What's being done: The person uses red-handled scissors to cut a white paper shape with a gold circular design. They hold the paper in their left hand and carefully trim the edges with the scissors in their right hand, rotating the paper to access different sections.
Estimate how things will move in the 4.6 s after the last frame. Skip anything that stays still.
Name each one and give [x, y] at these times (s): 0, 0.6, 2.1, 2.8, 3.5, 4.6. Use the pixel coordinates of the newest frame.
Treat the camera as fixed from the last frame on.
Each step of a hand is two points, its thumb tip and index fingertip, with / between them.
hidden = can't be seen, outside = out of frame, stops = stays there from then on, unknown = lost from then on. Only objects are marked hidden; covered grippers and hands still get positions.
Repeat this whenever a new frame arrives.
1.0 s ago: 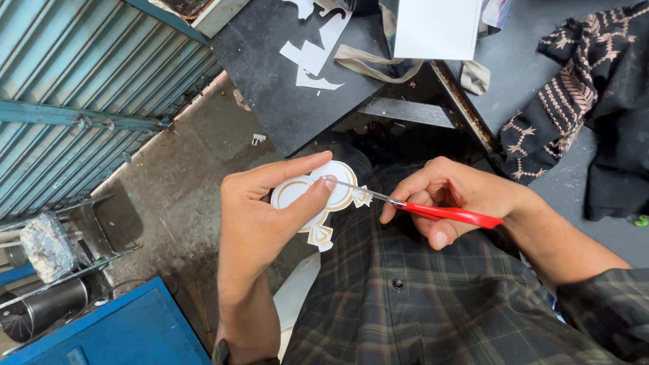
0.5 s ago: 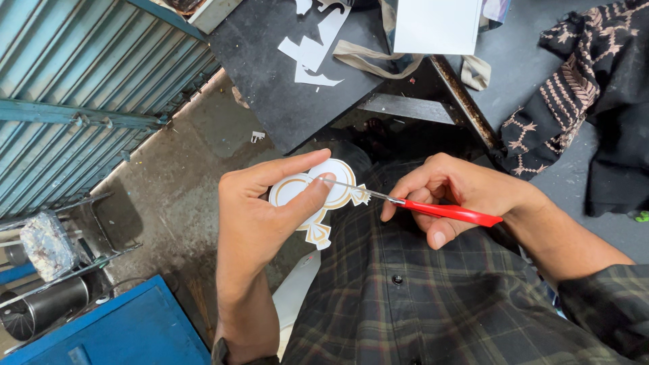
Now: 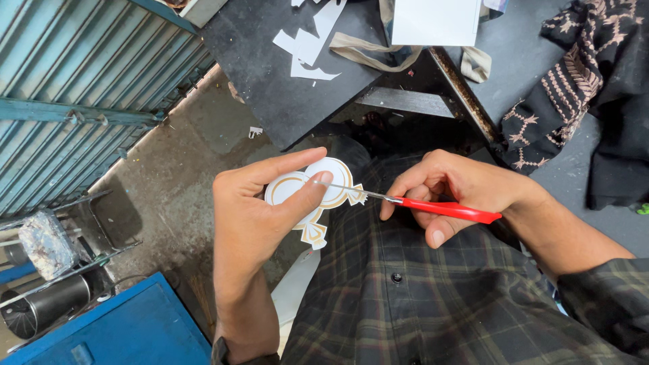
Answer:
red-handled scissors: [418, 205] [420, 205] [425, 143] [416, 71] [401, 101] [398, 57]
white paper cutout with gold rings: [313, 192] [316, 191] [313, 185] [322, 176] [308, 165] [329, 124]
left hand: [325, 179]/[319, 151] [328, 177]/[321, 152] [316, 169]/[306, 144] [309, 162]/[299, 149] [286, 168]/[273, 145] [301, 141]/[280, 105]
right hand: [434, 248]/[389, 219] [438, 248]/[390, 220] [421, 194]/[390, 158] [378, 120]/[381, 88] [388, 135]/[379, 106] [352, 110]/[362, 58]

